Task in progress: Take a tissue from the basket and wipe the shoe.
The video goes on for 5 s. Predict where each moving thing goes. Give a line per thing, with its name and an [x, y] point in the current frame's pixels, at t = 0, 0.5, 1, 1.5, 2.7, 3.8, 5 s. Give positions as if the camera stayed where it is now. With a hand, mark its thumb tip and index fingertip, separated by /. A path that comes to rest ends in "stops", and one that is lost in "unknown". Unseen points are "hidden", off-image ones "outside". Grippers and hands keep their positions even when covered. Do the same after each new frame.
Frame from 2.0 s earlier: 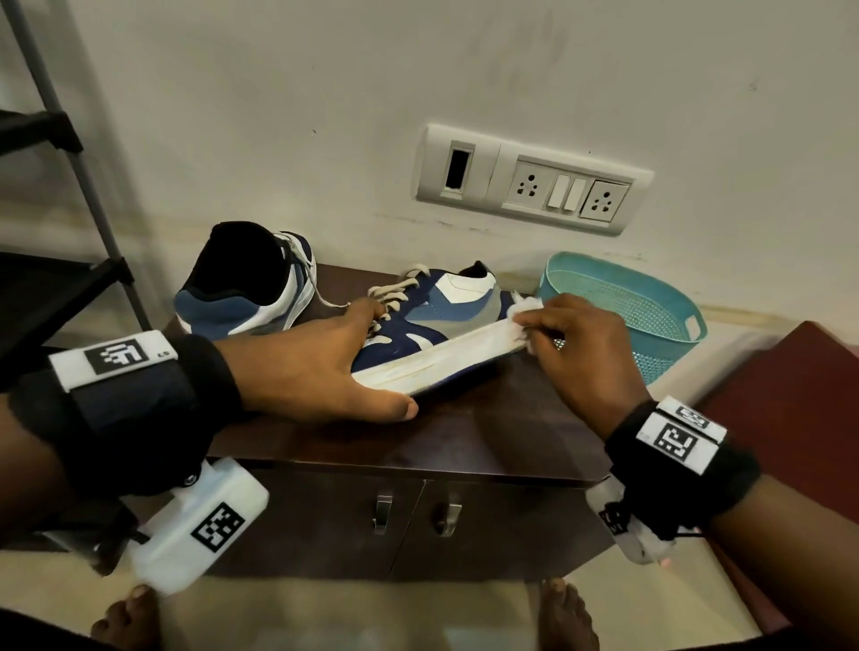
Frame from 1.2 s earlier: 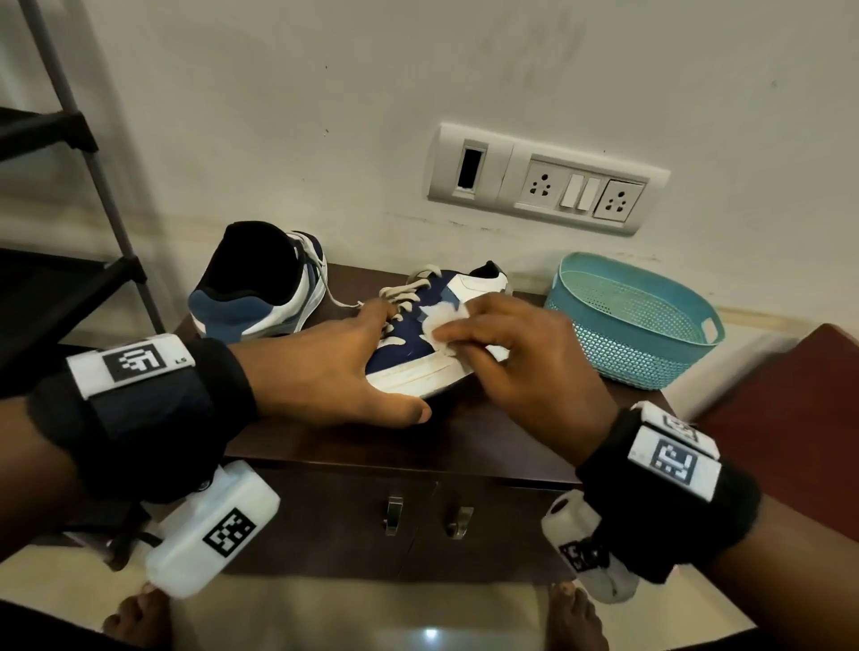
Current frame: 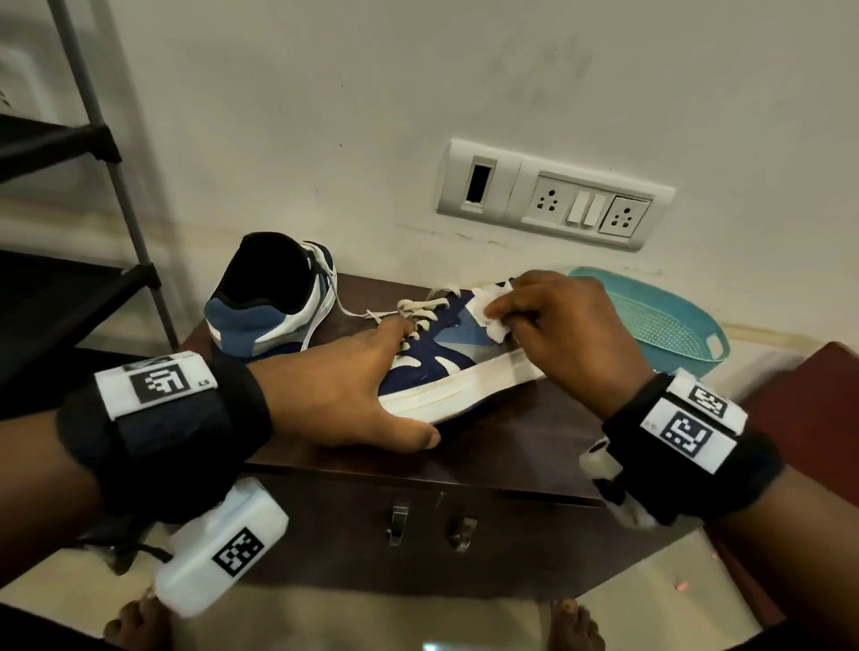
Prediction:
blue and white sneaker: [456, 352] [469, 361] [468, 357] [453, 370] [447, 372] [444, 345] [460, 339]
white tissue: [493, 311] [492, 308] [490, 266] [434, 322] [449, 316] [452, 338] [544, 319]
left hand: [443, 438]/[424, 336] [442, 447]/[427, 337] [443, 452]/[428, 336] [443, 452]/[427, 339] [439, 455]/[430, 347] [447, 420]/[424, 342] [452, 414]/[419, 342]
right hand: [509, 317]/[484, 314] [522, 293]/[492, 287] [512, 283]/[492, 274] [462, 338]/[435, 342] [467, 338]/[439, 338] [474, 366]/[449, 357] [551, 342]/[534, 334]

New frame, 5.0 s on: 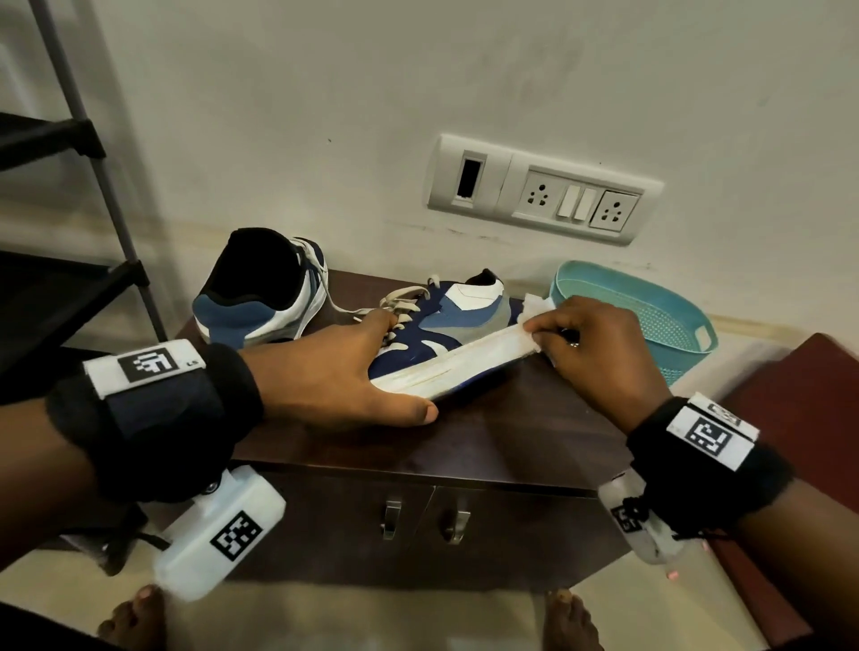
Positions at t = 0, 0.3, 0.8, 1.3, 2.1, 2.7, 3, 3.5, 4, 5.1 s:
blue and white sneaker: [450, 333] [445, 334] [446, 334] [449, 331] [450, 337] [442, 340] [446, 348] [457, 350] [456, 346] [430, 354]
white tissue: [534, 313] [518, 314] [524, 307] [424, 361] [521, 290] [483, 294] [458, 297] [519, 278] [520, 284] [449, 323]
left hand: [442, 407]/[409, 337] [439, 408]/[408, 330] [441, 412]/[413, 338] [439, 423]/[417, 343] [439, 415]/[412, 338] [439, 415]/[414, 341] [441, 427]/[421, 336] [442, 432]/[418, 345] [443, 428]/[420, 345] [441, 433]/[422, 315]
right hand: [541, 335]/[525, 328] [525, 338]/[508, 329] [529, 330]/[511, 323] [440, 389]/[420, 373] [523, 312]/[507, 303] [498, 317]/[476, 312] [487, 318]/[461, 312] [523, 299]/[505, 290] [520, 303]/[506, 294] [453, 343]/[437, 326]

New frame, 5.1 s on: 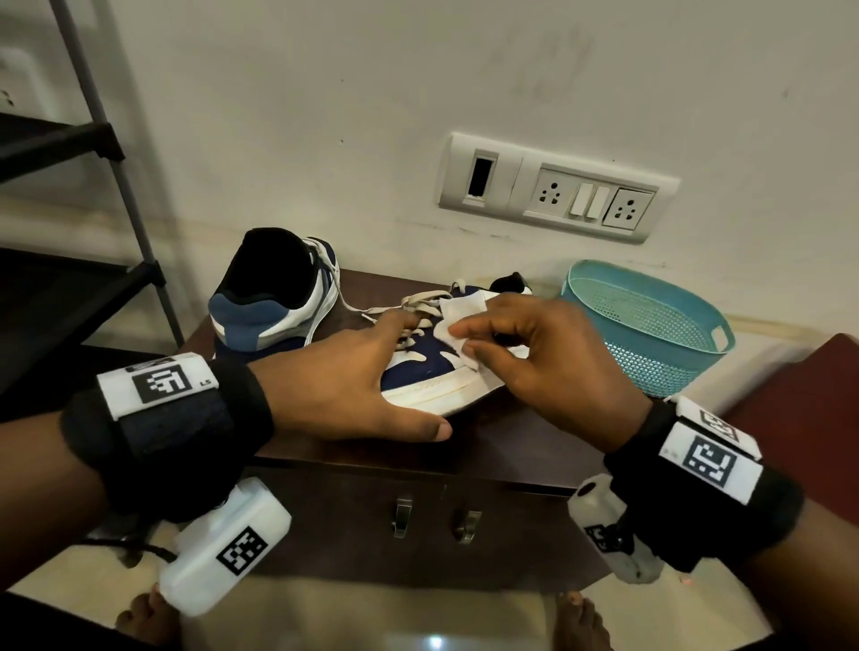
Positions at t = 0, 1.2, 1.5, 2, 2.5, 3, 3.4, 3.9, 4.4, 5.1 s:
blue and white sneaker: [443, 353] [438, 363] [439, 363] [455, 325] [452, 332] [444, 337] [452, 336] [448, 334] stops
white tissue: [462, 322] [448, 313] [450, 326] [402, 380] [419, 373] [445, 362] [437, 375] [454, 362] [414, 366] [503, 328]
left hand: [455, 432]/[435, 314] [435, 445]/[393, 389] [436, 447]/[392, 394] [439, 442]/[389, 413] [436, 434]/[388, 408] [437, 428]/[392, 403] [438, 429]/[392, 404] [438, 428]/[390, 405] [438, 435]/[394, 409] [441, 406]/[389, 393]
right hand: [466, 342]/[450, 325] [481, 328]/[451, 328] [475, 333]/[451, 339] [444, 391]/[413, 394] [464, 385]/[432, 383] [484, 381]/[455, 371] [476, 389]/[447, 382] [483, 382]/[459, 370] [465, 378]/[428, 375] [521, 351]/[499, 338]

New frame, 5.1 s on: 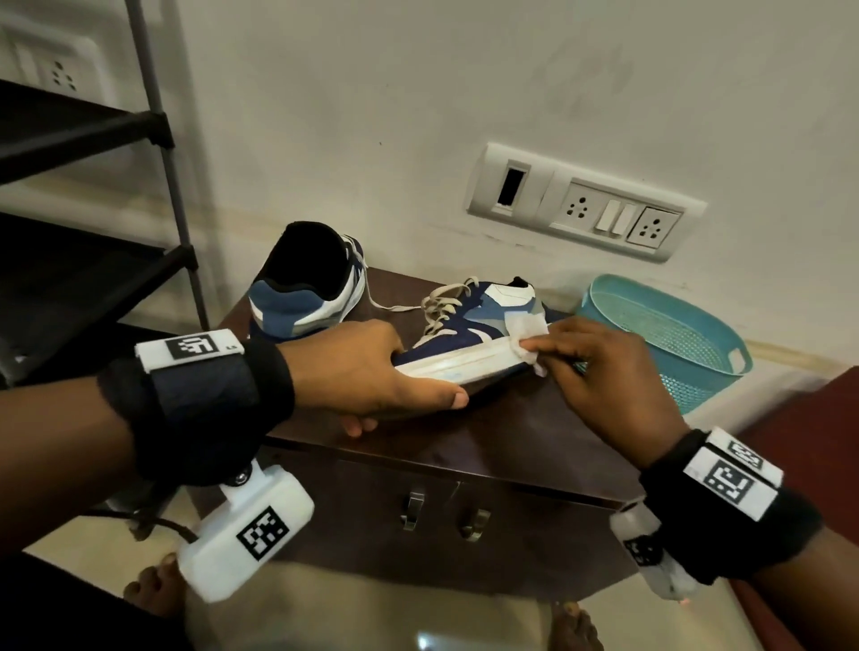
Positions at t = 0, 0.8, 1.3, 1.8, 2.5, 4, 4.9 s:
blue and white sneaker: [470, 333] [481, 374] [476, 371] [482, 371] stops
white tissue: [526, 334] [526, 425] [459, 443] [463, 448] [484, 425] [490, 429] [512, 387]
left hand: [465, 403]/[413, 388] [441, 502]/[421, 377] [412, 502]/[436, 367] [418, 499]/[436, 373] [415, 498]/[435, 374] [429, 498]/[436, 374] [429, 498]/[439, 370]
right hand: [542, 357]/[521, 343] [527, 432]/[520, 423] [471, 470]/[461, 441] [468, 473]/[458, 446] [481, 451]/[479, 428] [492, 448]/[486, 428] [518, 407]/[508, 393]

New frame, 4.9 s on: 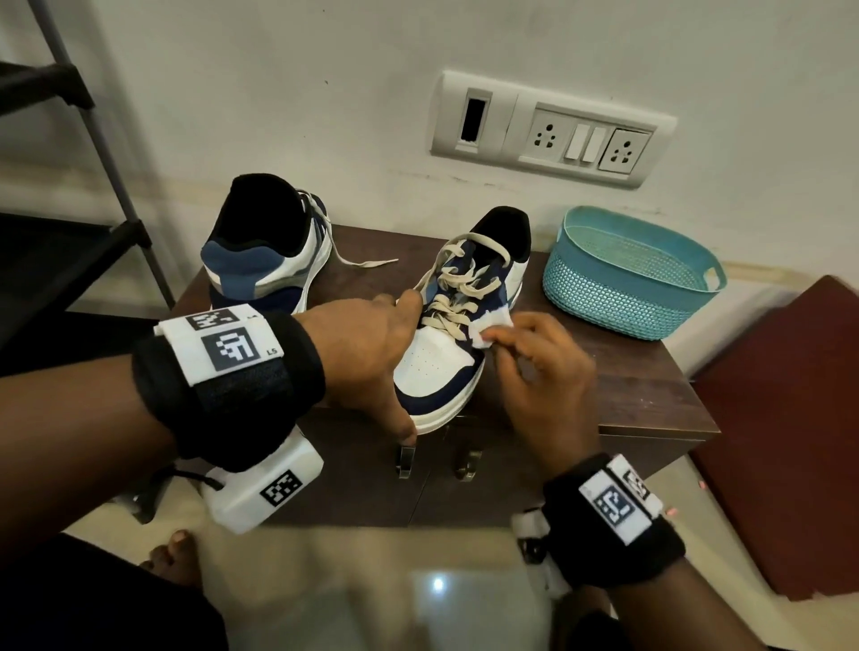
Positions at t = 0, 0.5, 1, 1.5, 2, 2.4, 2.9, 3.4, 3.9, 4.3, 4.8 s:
white tissue: [490, 326] [501, 336] [487, 333] [468, 343] [444, 346] [494, 369] [482, 372] [519, 374] [461, 418] [461, 383] [472, 411]
left hand: [416, 442]/[415, 318] [416, 440]/[415, 317] [419, 440]/[415, 315] [417, 438]/[414, 318] [417, 439]/[416, 319] [420, 437]/[416, 316] [424, 440]/[415, 321] [467, 391]/[426, 317] [463, 359]/[435, 292] stops
right hand: [498, 345]/[487, 333] [503, 347]/[499, 329] [490, 353]/[483, 317] [476, 369]/[465, 346] [455, 371]/[444, 352] [500, 389]/[492, 367] [480, 393]/[478, 371] [513, 386]/[518, 366] [473, 448]/[461, 426] [485, 410]/[470, 393] [478, 440]/[465, 419]

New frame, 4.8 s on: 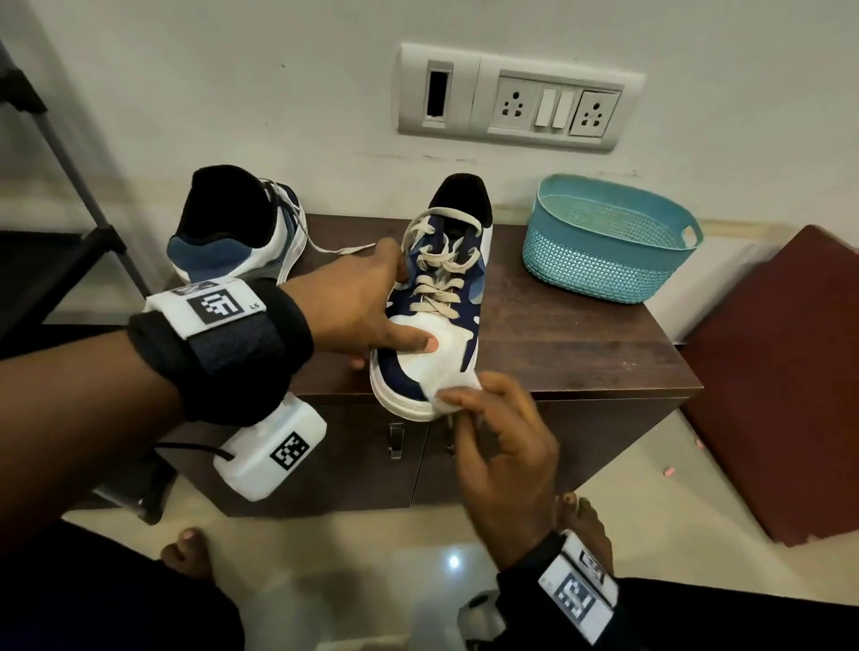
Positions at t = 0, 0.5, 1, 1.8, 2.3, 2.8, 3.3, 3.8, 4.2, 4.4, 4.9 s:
blue and white sneaker: [434, 295] [434, 296] [434, 295] [434, 295] [439, 295] [440, 296] [426, 273] [420, 273] stops
white tissue: [452, 387] [478, 364] [477, 375] [447, 392] [508, 403] [476, 369] [518, 270] [480, 294] [475, 292] [472, 291] [467, 299]
left hand: [436, 339]/[404, 270] [436, 340]/[405, 273] [436, 342]/[407, 276] [434, 342]/[406, 280] [437, 260]/[437, 224] [452, 297]/[452, 250] [441, 312]/[443, 228] [459, 327]/[463, 260] [460, 330]/[472, 257] [462, 329]/[475, 248] [460, 333]/[476, 250]
right hand: [461, 414]/[445, 395] [477, 375]/[476, 356] [470, 390]/[469, 371] [454, 422]/[443, 399] [511, 418]/[513, 383] [433, 410]/[461, 356] [529, 273]/[523, 263] [491, 297]/[475, 281] [493, 300]/[480, 295] [483, 312]/[475, 296] [494, 313]/[477, 317]

